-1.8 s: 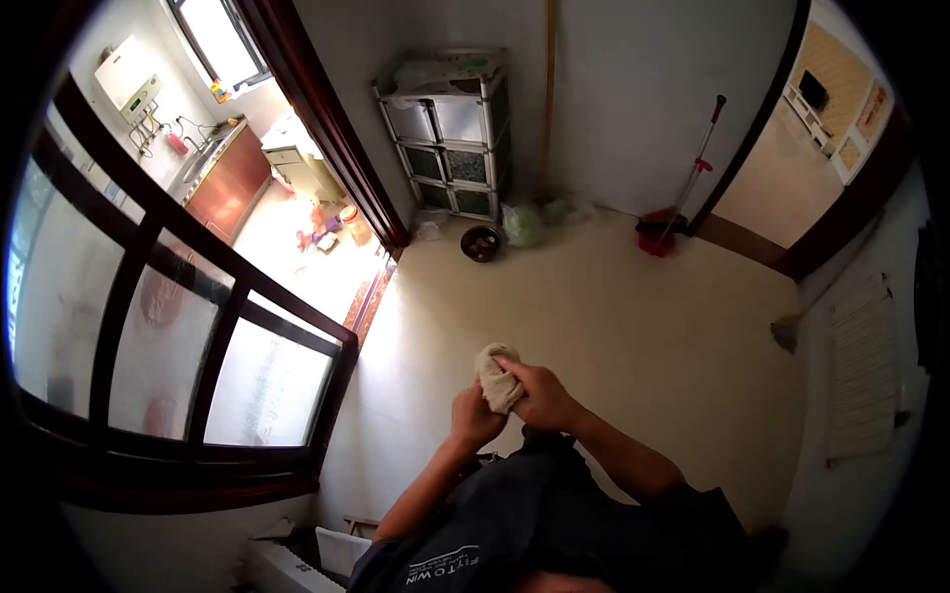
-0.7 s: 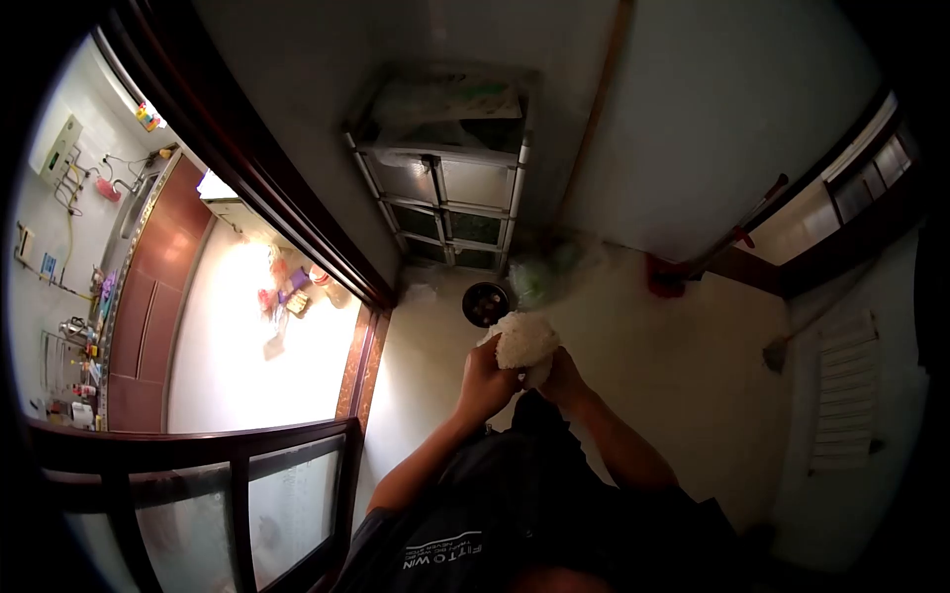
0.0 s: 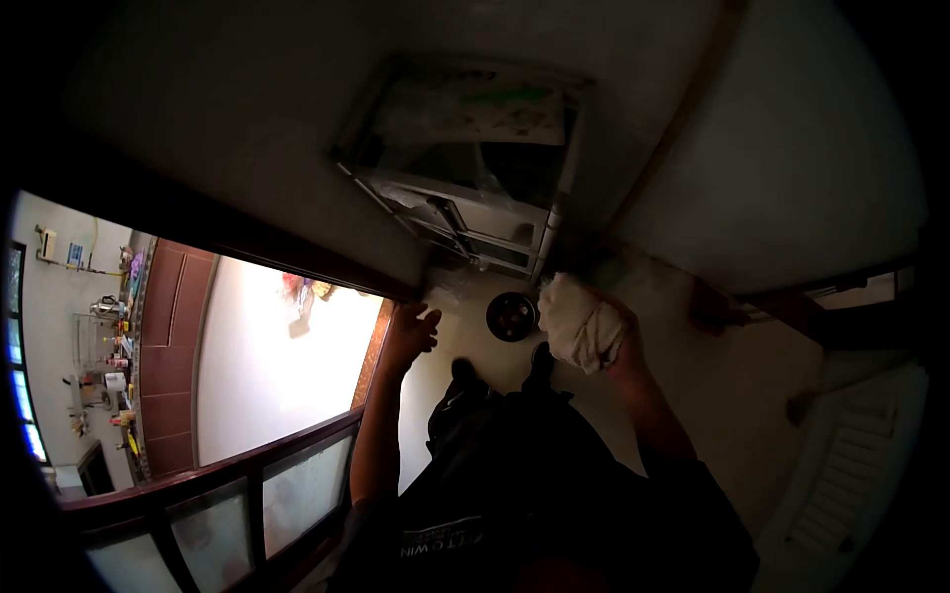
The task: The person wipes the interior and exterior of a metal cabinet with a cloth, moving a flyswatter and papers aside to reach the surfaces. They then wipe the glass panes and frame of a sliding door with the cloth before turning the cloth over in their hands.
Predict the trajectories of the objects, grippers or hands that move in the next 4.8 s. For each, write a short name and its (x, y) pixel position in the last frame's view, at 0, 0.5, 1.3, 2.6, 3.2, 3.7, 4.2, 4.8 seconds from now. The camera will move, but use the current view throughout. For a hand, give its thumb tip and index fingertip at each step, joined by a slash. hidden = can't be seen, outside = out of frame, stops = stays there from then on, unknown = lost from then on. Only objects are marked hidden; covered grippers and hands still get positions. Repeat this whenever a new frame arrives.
beige cloth: (579, 325) (590, 284) (636, 295) (607, 271) (602, 262) (612, 252) (640, 279) (644, 336)
clear plastic bag: (413, 119) (412, 106) (386, 81) (367, 148) (272, 223) (295, 200) (584, 108) (674, 281)
left hand: (439, 310)/(428, 305) (415, 139)/(392, 127) (354, 87)/(354, 95) (334, 169)/(337, 166) (300, 228)/(305, 217) (322, 215)/(330, 205) (538, 107)/(535, 95) (643, 261)/(643, 257)
right hand: (603, 303)/(587, 289) (614, 276)/(616, 259) (669, 284)/(662, 274) (634, 260)/(632, 248) (635, 249)/(627, 235) (648, 242)/(639, 230) (672, 276)/(668, 259) (681, 324)/(675, 315)

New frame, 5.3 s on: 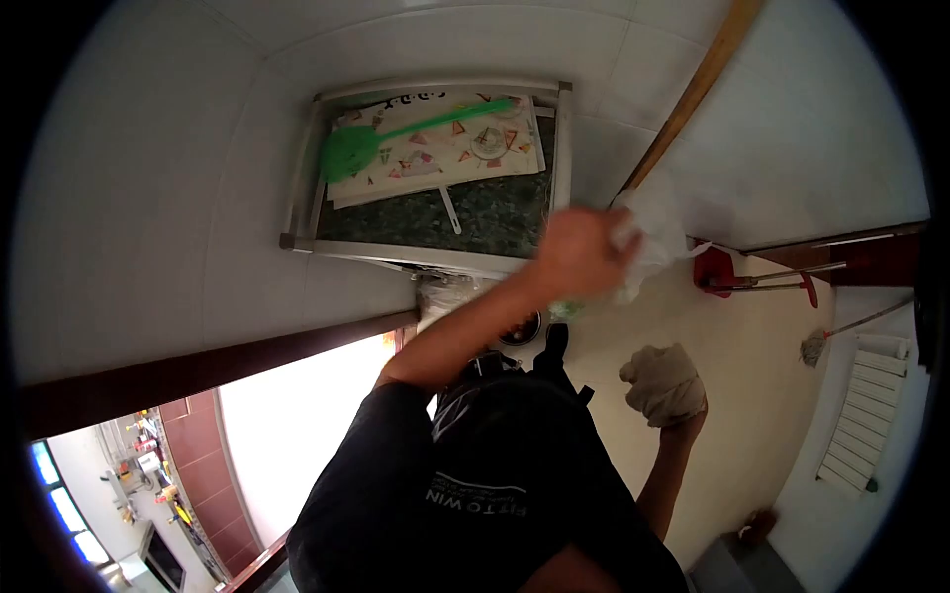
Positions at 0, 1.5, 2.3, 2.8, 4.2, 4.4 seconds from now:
beige cloth: (662, 385) (654, 359) (643, 361) (558, 320) (635, 361) (650, 367)
clear plastic bag: (650, 230) (624, 269) stops
green flyswatter: (392, 136) (392, 136) (385, 203) (388, 221) (346, 288) (328, 336)
patterned paper: (435, 151) (418, 158) (422, 249) (419, 262) (421, 308) (402, 374)
left hand: (631, 237)/(614, 224) (409, 170)/(425, 177) (403, 276)/(410, 280) (396, 292)/(403, 294) (378, 341)/(375, 331) (362, 403)/(357, 384)
right hand: (700, 381)/(690, 365) (692, 351)/(678, 336) (669, 346)/(664, 328) (570, 278)/(546, 261) (650, 317)/(629, 312) (670, 327)/(651, 314)

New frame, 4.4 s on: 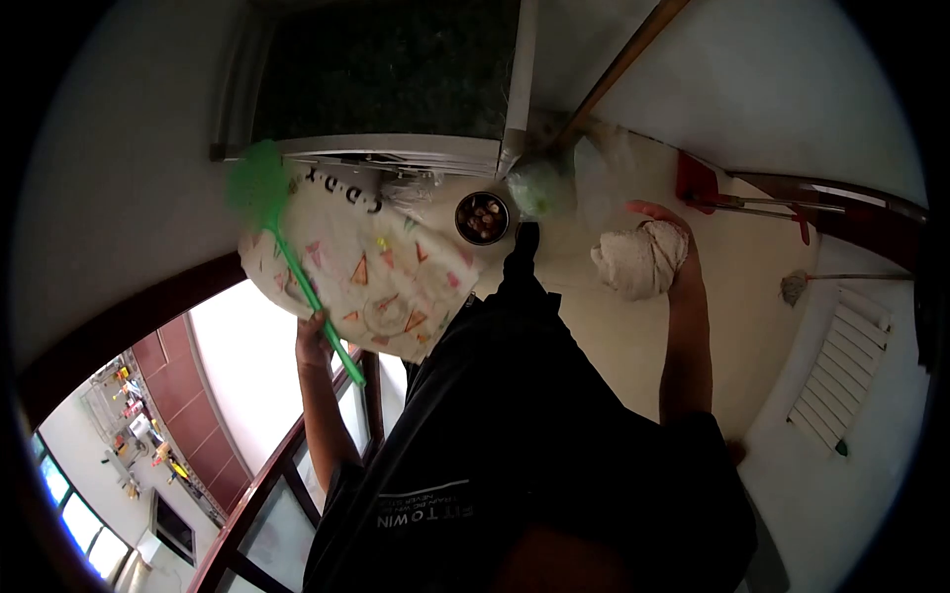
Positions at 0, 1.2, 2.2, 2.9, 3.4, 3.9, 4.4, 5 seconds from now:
beige cloth: (640, 259) (513, 269) (513, 273) (563, 70) outside outside (339, 103) outside
green flyswatter: (279, 237) (277, 354) (293, 348) (325, 361) (325, 353) (330, 358) (320, 349) (323, 354)
patterned paper: (359, 270) (332, 375) (321, 363) (341, 376) stops
left hand: (319, 308)/(314, 288) (304, 393)/(303, 391) (317, 375)/(316, 379) (347, 393)/(346, 394) (350, 391)/(349, 389) (360, 400)/(359, 397) (349, 390)/(349, 390) (359, 394)/(359, 399)
right hand: (662, 217)/(640, 200) (541, 226)/(515, 216) (534, 239)/(515, 218) (610, 61)/(597, 42) outside outside (328, 118)/(321, 105) outside

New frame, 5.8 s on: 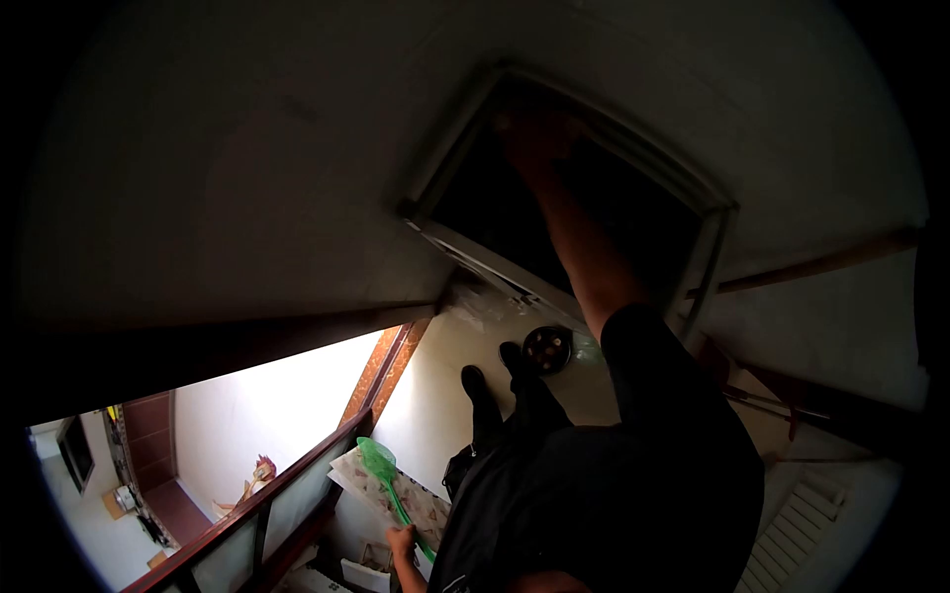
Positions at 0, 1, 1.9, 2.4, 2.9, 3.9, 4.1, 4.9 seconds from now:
beige cloth: (531, 130) (555, 291) (509, 294) (548, 304) (665, 426) (701, 250) (705, 240) (717, 410)
left hand: (412, 521)/(410, 529) (405, 517)/(401, 524) (403, 515)/(400, 521) stops
right hand: (506, 123)/(521, 103) (617, 255)/(579, 234) (499, 317)/(494, 292) (516, 347)/(508, 325) (650, 429)/(655, 422) (703, 263)/(732, 239) (717, 256)/(732, 240) (744, 409)/(751, 371)

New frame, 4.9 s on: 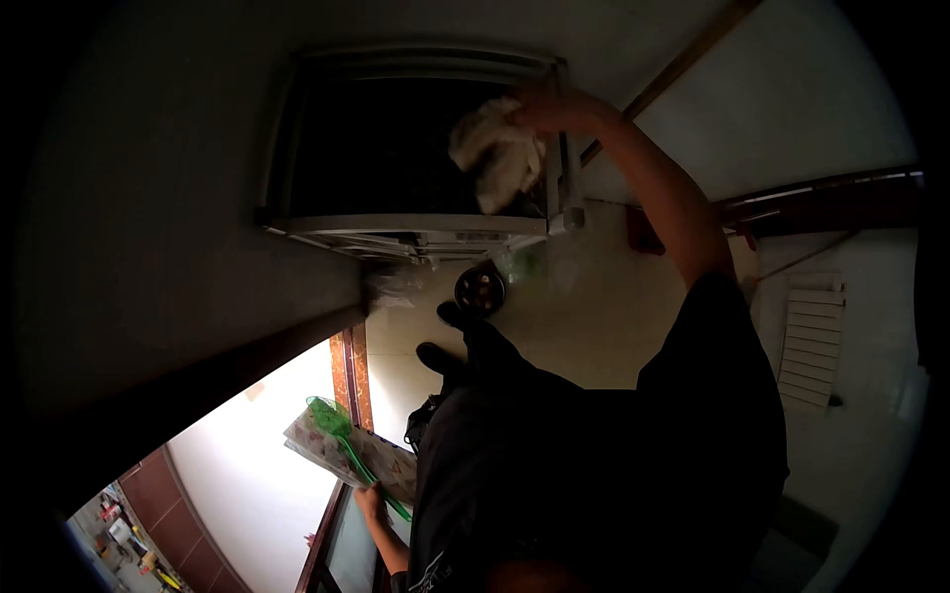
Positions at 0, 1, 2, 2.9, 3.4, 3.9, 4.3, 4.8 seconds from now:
beige cloth: (497, 151) (485, 67) (494, 88) (386, 96) (353, 101) (311, 113) (290, 56) (263, 159)
right hand: (506, 125)/(504, 108) (521, 63)/(499, 40) (483, 97)/(487, 69) (377, 110)/(380, 86) (347, 99)/(355, 90) (314, 112)/(313, 99) (292, 63)/(296, 43) (269, 174)/(257, 149)

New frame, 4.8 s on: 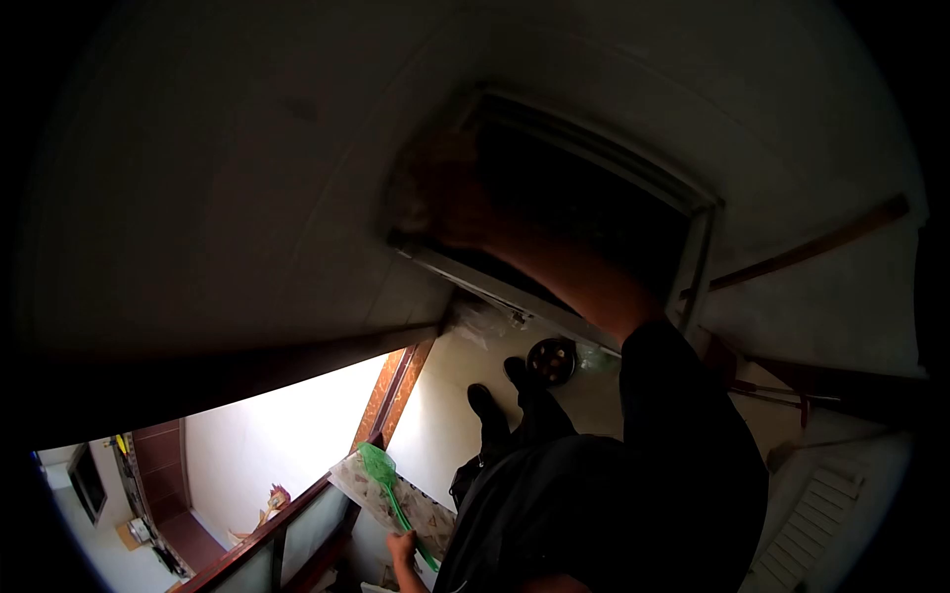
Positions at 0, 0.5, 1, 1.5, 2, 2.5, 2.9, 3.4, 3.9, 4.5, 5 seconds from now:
beige cloth: (419, 185) (461, 119) (523, 94) (712, 192) (670, 152) (751, 229) (752, 277) (718, 395) (741, 242) (640, 159) (458, 109)
patterned paper: (396, 503) (397, 505) (393, 502) (391, 497) (392, 502) (392, 500) (388, 499) (386, 487) (392, 497) (391, 497) (398, 505)
left hand: (413, 528)/(409, 533) (412, 529)/(408, 537) (411, 527)/(408, 533) (406, 525)/(403, 524) (413, 533)/(408, 531) (407, 530)/(402, 527) (406, 531)/(400, 525) (398, 516)/(392, 513) (406, 528)/(403, 525) (406, 524)/(403, 524) (418, 530)/(415, 539)
right hand: (422, 209)/(414, 168) (466, 130)/(461, 102) (515, 104)/(512, 80) (720, 192)/(722, 171) (618, 133)/(617, 119) (780, 225)/(786, 217) (761, 292)/(776, 276) (738, 403)/(763, 373) (763, 245)/(775, 225) (644, 153)/(658, 141) (455, 104)/(468, 91)

